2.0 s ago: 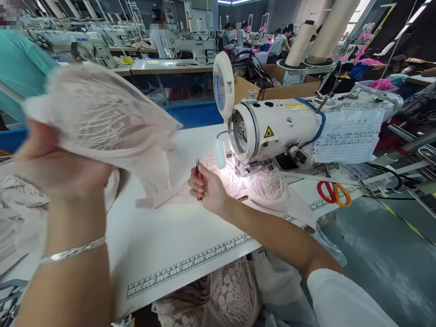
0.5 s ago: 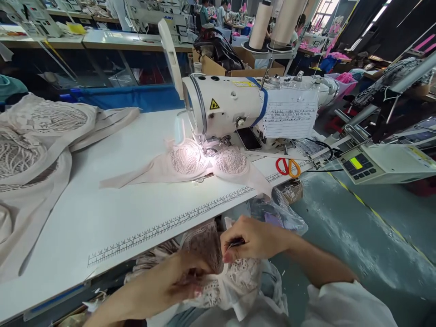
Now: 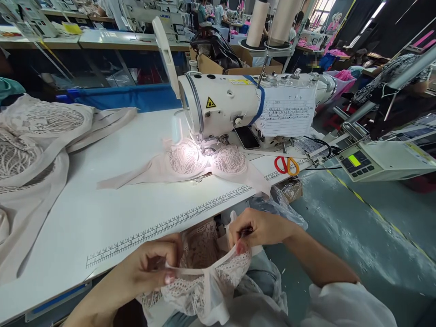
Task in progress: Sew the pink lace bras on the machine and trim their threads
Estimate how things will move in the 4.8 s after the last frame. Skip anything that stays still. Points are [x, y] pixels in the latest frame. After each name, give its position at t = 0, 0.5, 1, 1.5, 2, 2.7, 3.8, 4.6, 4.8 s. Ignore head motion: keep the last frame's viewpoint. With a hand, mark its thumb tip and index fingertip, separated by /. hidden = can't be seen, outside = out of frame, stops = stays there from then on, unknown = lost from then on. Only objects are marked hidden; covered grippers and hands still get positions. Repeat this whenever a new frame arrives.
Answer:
pink lace bra: [204, 283] [207, 272] [203, 277] [230, 265] [228, 244] [214, 254] [214, 245] [224, 247] [226, 246]
black thread snips: [245, 232] [238, 207] [237, 215] [284, 227] [243, 239] [253, 232] [259, 212] [251, 225] [252, 226]
left hand: [177, 276]/[160, 281] [173, 230]/[164, 245] [173, 229]/[163, 246] [189, 216]/[187, 207] [225, 236]/[226, 233] [205, 232]/[205, 232] [187, 228]/[188, 226] [228, 231]/[227, 240] [227, 230]/[226, 240]
right hand: [235, 258]/[241, 254] [228, 211]/[239, 222] [224, 228]/[230, 234] [268, 247]/[274, 246] [228, 239]/[228, 246] [237, 237]/[241, 240] [244, 211]/[245, 212] [232, 236]/[236, 220] [236, 232]/[238, 226]

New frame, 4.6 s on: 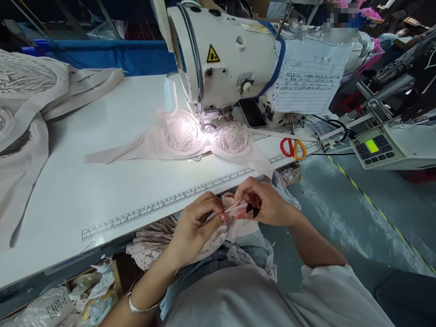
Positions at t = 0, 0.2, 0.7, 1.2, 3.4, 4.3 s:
pink lace bra: [223, 229] [225, 228] [227, 228] [227, 226] [199, 233] [205, 215]
black thread snips: [253, 209] [254, 209] [260, 195] [265, 186] [220, 216] hidden
left hand: [229, 213]/[227, 222] [227, 213]/[226, 222] [228, 211]/[221, 224] [234, 202]/[235, 208] [171, 242]/[173, 249] [195, 150]/[199, 154]
right hand: [233, 218]/[237, 203] [237, 215]/[239, 208] [237, 202]/[250, 199] [246, 187]/[244, 199] [223, 217]/[224, 217] [223, 127]/[222, 129]

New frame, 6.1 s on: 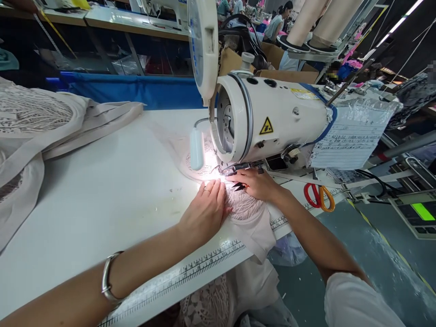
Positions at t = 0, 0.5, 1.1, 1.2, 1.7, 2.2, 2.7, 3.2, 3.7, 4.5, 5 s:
pink lace bra: [221, 182] [220, 182] [216, 181] [216, 182] [212, 181] [208, 180] [211, 182] [206, 181] [206, 180] [203, 178] [201, 178]
black thread snips: [238, 186] [237, 188] [239, 189] [241, 191] [241, 194] [240, 193] [240, 193] [245, 192] [247, 197] stops
left hand: [229, 205]/[227, 187] [213, 193]/[223, 184] [218, 196]/[226, 191] [221, 199]/[225, 199] [218, 188]/[221, 191] [215, 199]/[212, 199] [216, 187]/[217, 195] [216, 208]/[223, 199] [216, 199]/[221, 195] [215, 189]/[217, 187] [218, 196]/[219, 186]
right hand: [247, 182]/[228, 180] [245, 183]/[227, 180] [241, 184]/[229, 187] [239, 184]/[233, 190] [240, 183]/[229, 190] [239, 183]/[226, 188] [237, 184]/[226, 188] [238, 186]/[235, 197] [233, 191]/[229, 196] [235, 188]/[228, 194] [236, 188]/[230, 194]

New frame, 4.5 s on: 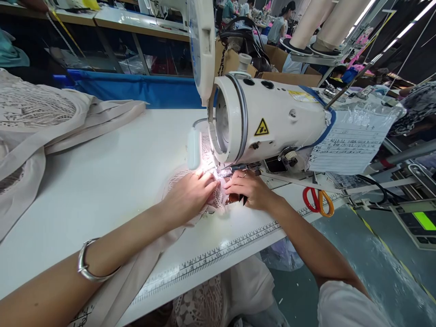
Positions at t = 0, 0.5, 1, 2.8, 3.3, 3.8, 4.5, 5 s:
pink lace bra: [201, 178] [199, 178] [187, 177] [176, 162] [175, 158] stops
pink lace bra: [29, 132] [29, 132] [29, 132] hidden hidden [199, 230] [203, 248] [201, 249]
black thread snips: [243, 198] [243, 198] [243, 195] [235, 191] [243, 203] [219, 257] [224, 234] [215, 240]
left hand: [212, 189]/[215, 188] [215, 197]/[216, 186] [214, 201]/[225, 191] unknown
right hand: [232, 189]/[225, 195] [233, 189]/[227, 195] [237, 187]/[226, 191] [235, 188]/[229, 190] [230, 201]/[223, 218] [206, 262]/[211, 279] [203, 236]/[224, 247] [194, 256]/[217, 257]

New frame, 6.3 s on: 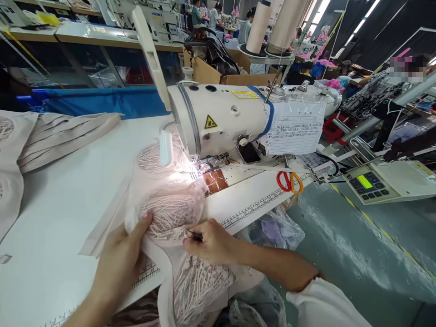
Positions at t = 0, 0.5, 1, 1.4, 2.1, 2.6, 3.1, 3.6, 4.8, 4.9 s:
pink lace bra: [178, 243] [195, 227] [215, 213] [218, 210] [218, 217] stops
black thread snips: [195, 236] [209, 216] [209, 175] [207, 176] [211, 176] [211, 180] [209, 183] [206, 191] [206, 188] [208, 185]
left hand: [155, 209]/[154, 217] [191, 217]/[199, 209] [211, 212]/[217, 198] [211, 214]/[218, 200] [204, 200]/[211, 191] [200, 195]/[203, 185] [203, 195]/[202, 186] [202, 194]/[203, 182] [200, 192]/[200, 180] [200, 196]/[202, 186]
right hand: [185, 244]/[203, 246] [207, 223]/[217, 228] [204, 180]/[205, 175] [208, 178]/[207, 176] [207, 177]/[208, 180] [208, 179]/[208, 182] [207, 181]/[207, 181] [205, 184]/[201, 177] [210, 183]/[203, 178] [212, 183]/[206, 179]

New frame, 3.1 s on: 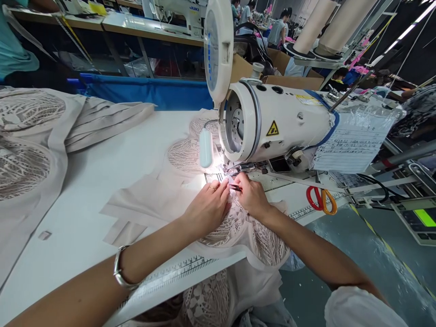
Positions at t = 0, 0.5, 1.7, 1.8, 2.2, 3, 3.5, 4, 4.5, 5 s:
pink lace bra: [244, 227] [242, 230] [242, 229] [242, 229] [241, 225] [228, 219] [230, 215] [231, 216] stops
black thread snips: [235, 187] [232, 196] [231, 191] [233, 189] [233, 191] [241, 211] [241, 205] [245, 211] [243, 201] [250, 200]
left hand: [231, 200]/[229, 190] [231, 199]/[231, 186] [228, 197]/[228, 182] [227, 200]/[229, 190] [220, 201]/[230, 196] [228, 209]/[231, 195] [224, 208]/[230, 196] [228, 209]/[234, 194] [229, 208]/[234, 194] [229, 207]/[234, 198]
right hand: [234, 185]/[233, 185] [232, 188]/[228, 179] [237, 188]/[229, 181] [238, 187]/[232, 182] [237, 186]/[228, 184] [237, 206]/[242, 209] [236, 202]/[240, 200] [237, 202]/[243, 207] [246, 202]/[241, 198] [248, 198]/[244, 194]

